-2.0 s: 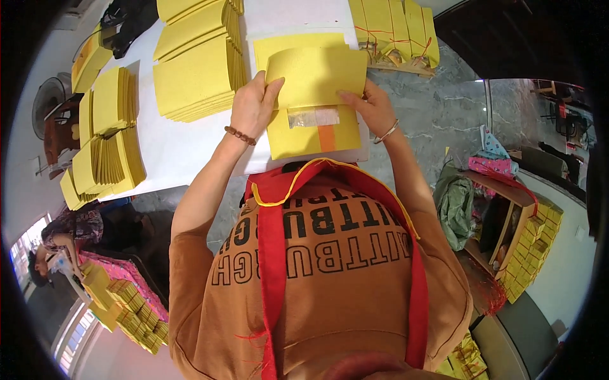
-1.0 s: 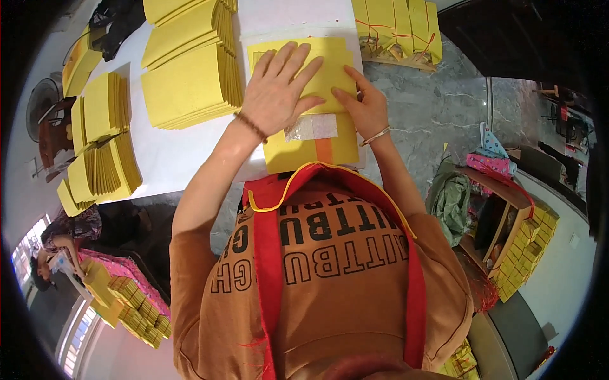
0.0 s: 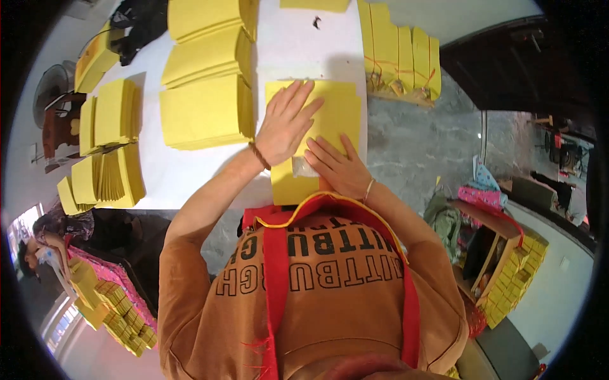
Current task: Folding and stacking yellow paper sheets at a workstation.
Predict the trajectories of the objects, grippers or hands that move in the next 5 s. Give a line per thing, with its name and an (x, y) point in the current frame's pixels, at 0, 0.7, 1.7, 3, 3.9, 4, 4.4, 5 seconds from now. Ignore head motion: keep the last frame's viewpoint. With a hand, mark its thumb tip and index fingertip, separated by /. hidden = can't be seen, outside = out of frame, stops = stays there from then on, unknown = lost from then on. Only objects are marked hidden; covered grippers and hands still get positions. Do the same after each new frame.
yellow paper sheet with foil patch: (319, 121) (316, 119) (217, 105) hidden hidden hidden hidden hidden
stack of folded yellow paper: (205, 112) (205, 112) (226, 126) (220, 119) (190, 138) (196, 141) (199, 141) (132, 20)
left hand: (309, 127)/(320, 102) (312, 148)/(321, 131) (198, 128)/(207, 106) (199, 126)/(205, 120) (188, 167)/(150, 132) (194, 173)/(155, 134) (197, 170)/(169, 130) (88, 93)/(121, 51)
right hand: (317, 184)/(308, 153) (379, 125)/(360, 110) (241, 108)/(247, 90) (239, 115)/(247, 109) (211, 154)/(225, 91) (219, 156)/(225, 101) (216, 163)/(223, 116) (149, 21)/(154, 20)

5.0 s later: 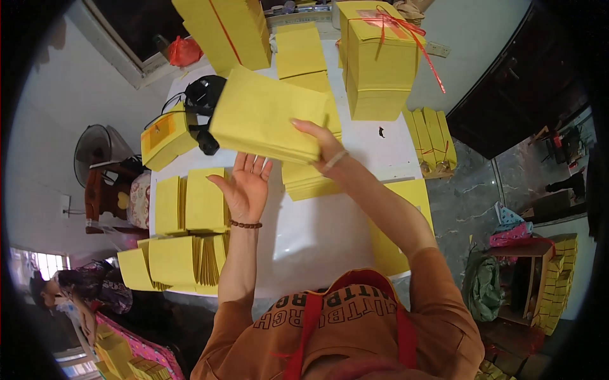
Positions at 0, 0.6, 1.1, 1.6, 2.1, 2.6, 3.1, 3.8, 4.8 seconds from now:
stack of folded yellow paper: (269, 116) (296, 36) (304, 48) (307, 52) (306, 46) (304, 48) stops
left hand: (209, 172)/(246, 142) (273, 32)/(281, 35) (287, 45)/(293, 50) (294, 47)/(298, 51) (294, 39)/(288, 49) (290, 46)/(291, 51) (286, 46)/(290, 50) (287, 48)/(291, 51) (290, 51)/(292, 43)
right hand: (294, 124)/(286, 122) (292, 102)/(301, 85) (310, 129)/(312, 122) (308, 132)/(307, 129) (310, 128)/(308, 122) (317, 58)/(328, 49) (310, 48)/(318, 47) (304, 53)/(315, 47) (302, 58)/(323, 44)

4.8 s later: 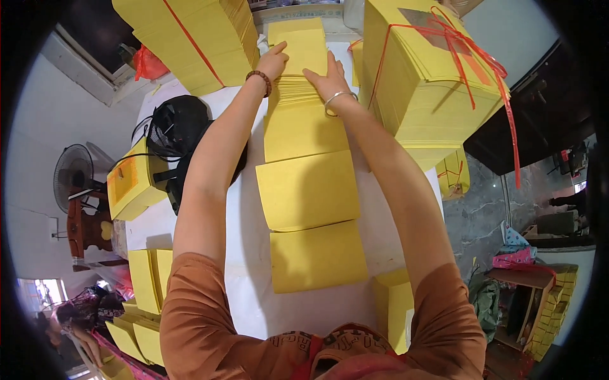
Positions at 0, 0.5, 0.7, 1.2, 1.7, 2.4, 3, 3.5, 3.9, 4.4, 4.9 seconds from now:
yellow paper sheet with foil patch: (400, 312) (400, 312) (400, 312) (400, 312) (400, 312) (410, 305) stops
left hand: (285, 59)/(288, 46) (282, 39)/(266, 33) (263, 36)/(258, 35) (322, 225)/(334, 200) (393, 348)/(398, 339) (410, 349)/(409, 345) (403, 340)/(400, 337) (403, 336)/(399, 335) (402, 338)/(399, 337) (412, 347)/(420, 339) (410, 348)/(418, 340)
right hand: (302, 72)/(333, 50) (314, 58)/(339, 49) (330, 85)/(329, 65) (471, 265)/(465, 247) (443, 316)/(440, 311) (444, 311)/(430, 314) (445, 306)/(430, 307) (445, 308)/(432, 301) (443, 308)/(432, 302) (431, 315)/(430, 307) (436, 312)/(434, 303)

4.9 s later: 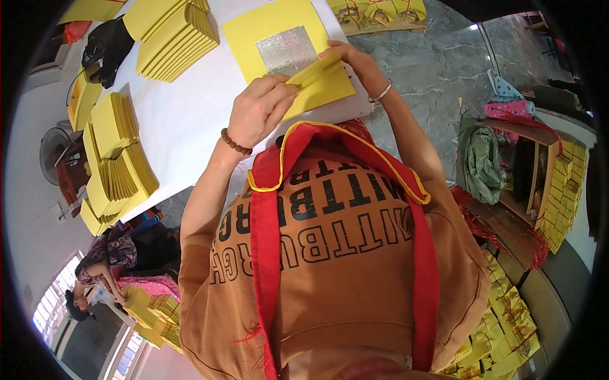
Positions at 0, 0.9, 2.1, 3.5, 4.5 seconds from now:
yellow paper sheet with foil patch: (285, 53) (284, 54) (284, 53) (288, 54) (281, 40)
left hand: (293, 101)/(297, 86) (298, 114)/(304, 87) (296, 114)/(305, 87) (263, 91)/(271, 77) (248, 50)/(246, 57)
right hand: (338, 66)/(327, 53) (331, 66)/(324, 56) (331, 65)/(324, 54) (333, 69)/(325, 55) (313, 34)/(315, 22)

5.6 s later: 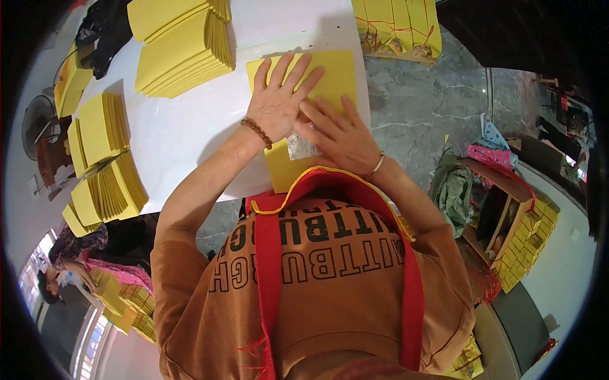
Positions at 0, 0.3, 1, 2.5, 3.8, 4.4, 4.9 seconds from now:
yellow paper sheet with foil patch: (309, 90) (311, 92) (307, 86) (214, 123) (208, 127) stops
yellow paper sheet with foil patch: (295, 157) (295, 157) (295, 157) (295, 157) (317, 149) (324, 146) (324, 144)
left hand: (307, 105)/(317, 68) (307, 103)/(311, 65) (309, 116)/(325, 81) (233, 132)/(221, 109) (306, 161)/(303, 158) (310, 156)/(307, 154) (293, 164)/(305, 137)
right hand: (309, 159)/(300, 122) (312, 159)/(311, 114) (339, 136)/(337, 98) (352, 134)/(347, 120) (356, 117)/(342, 111) (360, 119)/(346, 114) (350, 132)/(347, 113)

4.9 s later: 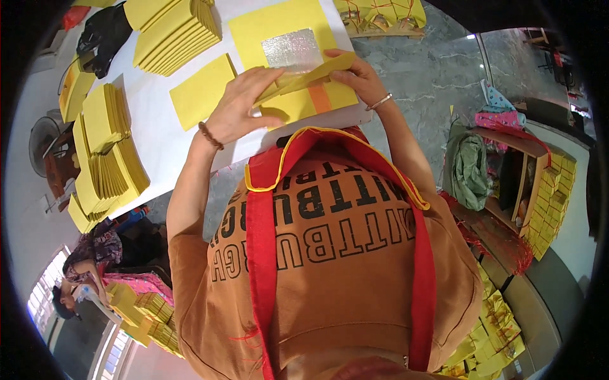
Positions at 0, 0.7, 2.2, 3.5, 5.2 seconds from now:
yellow paper sheet with foil patch: (290, 57) (273, 30) (259, 42) (227, 39) (199, 94)
left hand: (277, 105)/(283, 76) (244, 50)/(239, 60) (283, 69)/(278, 32) (249, 54)/(248, 22) (276, 116)/(286, 95)
right hand: (333, 75)/(326, 59) (319, 48)/(316, 41) (296, 62)/(291, 35) (340, 57)/(350, 17) (329, 73)/(320, 67)

